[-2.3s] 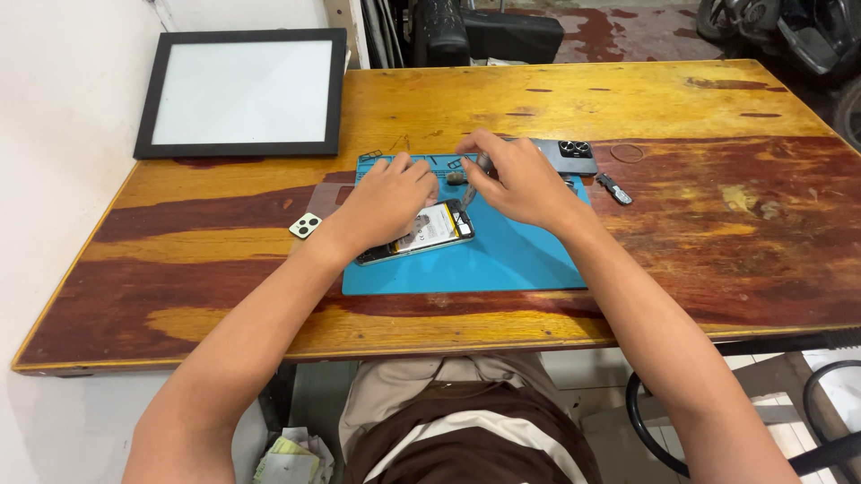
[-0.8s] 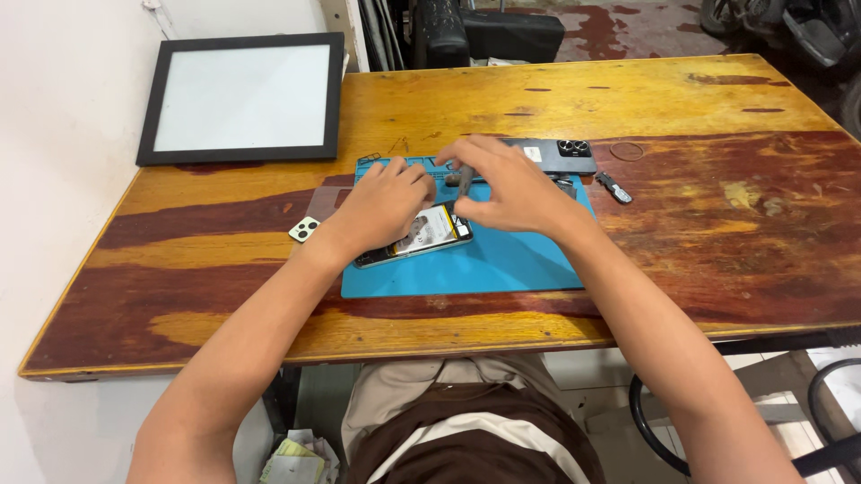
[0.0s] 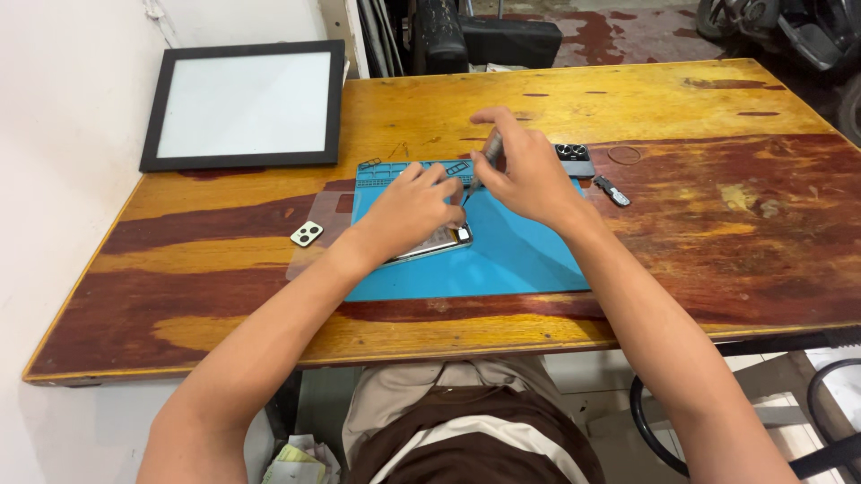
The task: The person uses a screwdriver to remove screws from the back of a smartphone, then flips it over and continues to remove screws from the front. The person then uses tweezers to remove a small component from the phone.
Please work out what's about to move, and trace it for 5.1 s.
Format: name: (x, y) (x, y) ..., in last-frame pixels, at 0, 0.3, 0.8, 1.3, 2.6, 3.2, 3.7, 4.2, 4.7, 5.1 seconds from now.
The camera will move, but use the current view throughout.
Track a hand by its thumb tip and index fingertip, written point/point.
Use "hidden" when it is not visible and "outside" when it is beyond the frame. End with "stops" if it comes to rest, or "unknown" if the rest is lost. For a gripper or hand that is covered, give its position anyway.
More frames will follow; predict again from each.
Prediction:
left hand: (450, 216)/(456, 225) (449, 216)/(453, 218) (451, 217)/(455, 216) (448, 218)/(457, 214) (446, 220)/(451, 213) (451, 222)/(455, 216) (446, 222)/(456, 212) (445, 226)/(454, 218) (448, 224)/(452, 219) (442, 235)/(452, 222)
right hand: (473, 157)/(476, 123) (473, 157)/(475, 123) (471, 158)/(472, 128) (470, 160)/(472, 127) (472, 157)/(473, 125) (472, 159)/(473, 129) (471, 158)/(475, 129) (474, 159)/(476, 128) (473, 161)/(474, 129) (461, 176)/(463, 156)

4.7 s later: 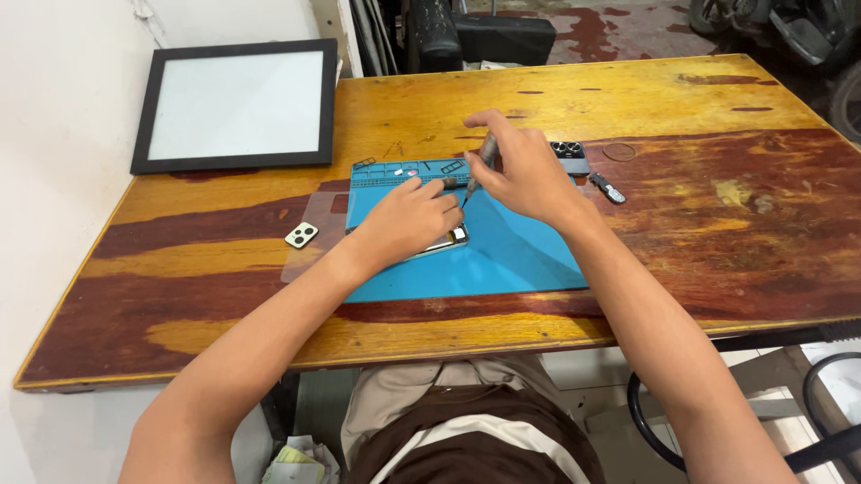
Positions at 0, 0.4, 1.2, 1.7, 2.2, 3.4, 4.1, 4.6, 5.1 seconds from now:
gray precision screwdriver: (482, 163) (471, 175) (462, 177) (463, 180) (476, 147) (453, 219) (462, 206) (469, 185) (470, 215)
left hand: (444, 223)/(447, 218) (438, 234)/(447, 221) (405, 187)/(411, 185) (421, 205)/(416, 195) (425, 217)/(423, 203) (418, 218)/(401, 213) (419, 235)/(402, 211) (418, 227)/(409, 209) (404, 202)/(402, 201)
right hand: (468, 159)/(468, 127) (456, 174)/(457, 154) (443, 179)/(449, 154) (436, 189)/(446, 158) (467, 153)/(461, 131) (454, 231)/(461, 219) (463, 227)/(463, 217) (455, 207)/(454, 204) (465, 239)/(462, 231)

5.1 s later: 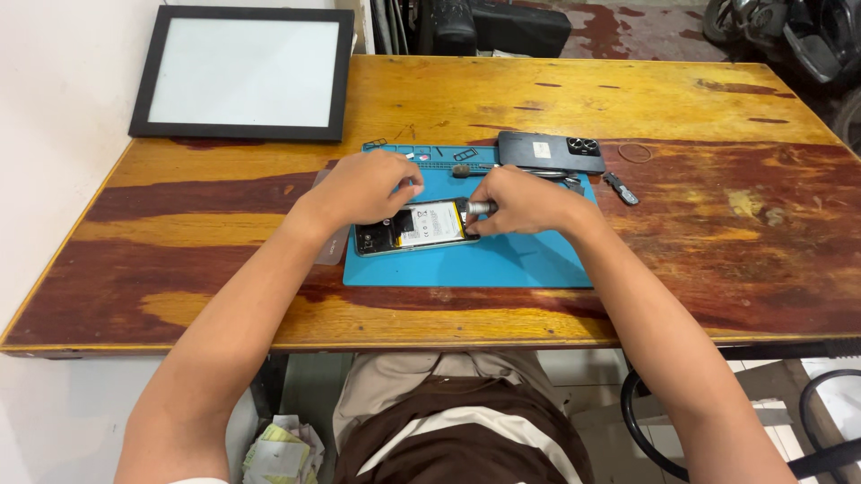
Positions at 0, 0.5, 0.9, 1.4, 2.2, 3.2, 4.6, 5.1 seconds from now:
gray precision screwdriver: (483, 208) (449, 179) (445, 169) (505, 177) (496, 187) (487, 199) (493, 194) (488, 203)
left hand: (417, 189)/(414, 188) (395, 159)/(400, 163) (403, 168)/(402, 174) (444, 266)/(453, 209) (450, 258)/(451, 214) stops
right hand: (476, 232)/(473, 224) (444, 197)/(442, 190) (431, 184)/(444, 184) (494, 148)/(497, 177) (477, 190)/(484, 181) (471, 215)/(471, 187) (477, 199)/(484, 184) (474, 215)/(467, 199)

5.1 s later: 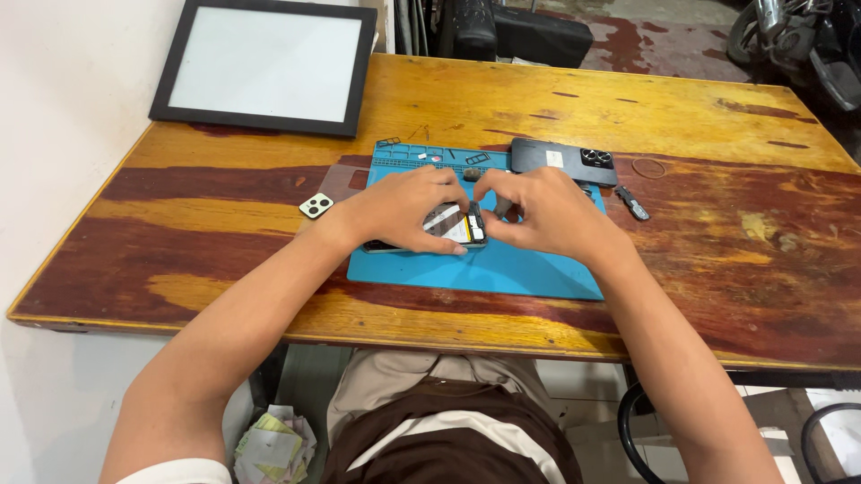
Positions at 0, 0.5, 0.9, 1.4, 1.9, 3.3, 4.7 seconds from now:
right hand: (487, 218)/(481, 202) (495, 208)/(491, 194) (493, 208)/(489, 194) (485, 201)/(482, 182) (496, 201)/(488, 177) (484, 207)/(479, 177) (494, 198)/(483, 169)

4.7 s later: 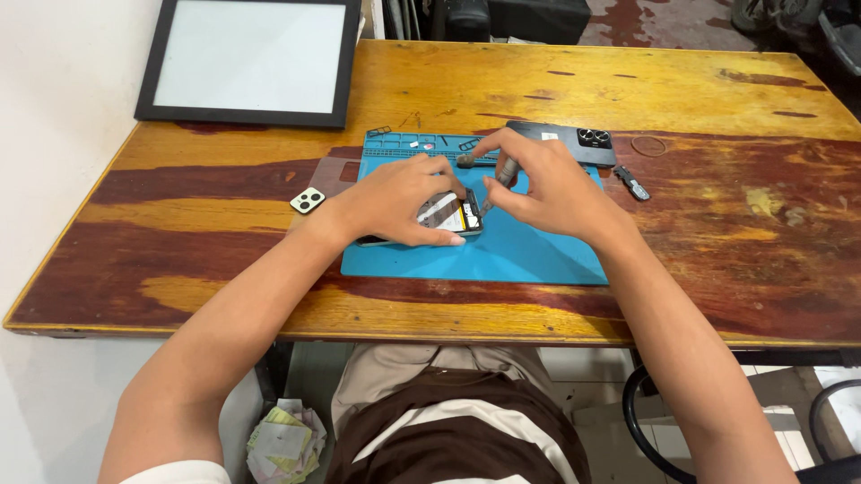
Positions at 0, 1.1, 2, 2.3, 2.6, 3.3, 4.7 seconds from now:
gray precision screwdriver: (500, 181) (507, 181) (518, 172) stops
left hand: (455, 248)/(459, 201) (467, 241)/(482, 217) (473, 246)/(477, 231) (472, 247)/(476, 230) (474, 246)/(476, 232) (466, 229)/(477, 221) (405, 162)/(407, 152)
right hand: (489, 185)/(477, 155) (493, 188)/(478, 158) (506, 169)/(498, 139) (507, 169)/(499, 139) (507, 169)/(498, 138) (510, 166)/(501, 139) (502, 167)/(497, 146)

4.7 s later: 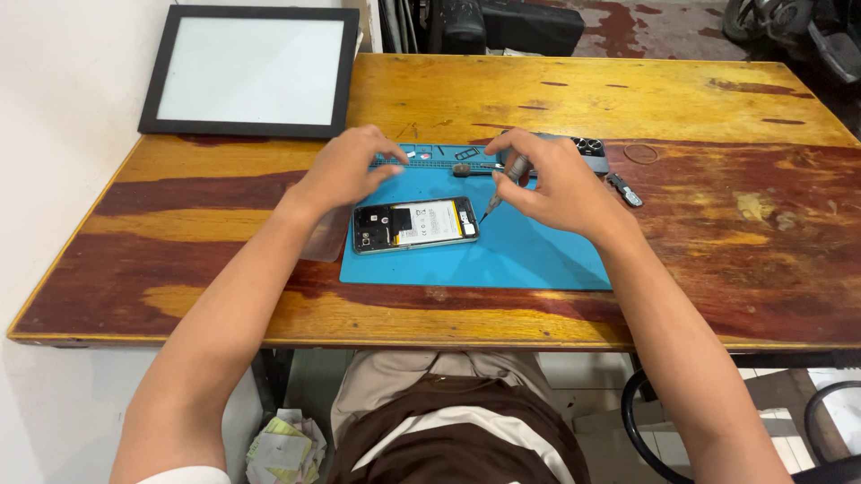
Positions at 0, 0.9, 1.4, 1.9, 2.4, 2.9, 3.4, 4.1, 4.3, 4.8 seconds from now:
gray precision screwdriver: (509, 180) (508, 177) (503, 180) (497, 182) (500, 182) (507, 179) (513, 171) (505, 194) (495, 209) (492, 211)
opened smartphone with exposed white battery: (416, 225) (416, 225) (416, 225) (416, 225) (417, 226) (418, 225) (418, 222) (482, 243) stops
left hand: (402, 173)/(404, 163) (411, 170)/(405, 171) (406, 164)/(407, 163) (410, 164)/(408, 160) (456, 242)/(461, 225) (460, 237)/(458, 228) (405, 256)/(419, 204) (450, 216)/(459, 187) (433, 219)/(432, 194) (443, 220)/(442, 198)
right hand: (495, 176)/(490, 156) (492, 176)/(489, 153) (487, 178)/(486, 156) (482, 199)/(475, 160) (492, 194)/(483, 153) (491, 179)/(494, 154) (495, 165)/(499, 144) (493, 186)/(490, 176) (480, 209)/(479, 200) (476, 212)/(473, 200)

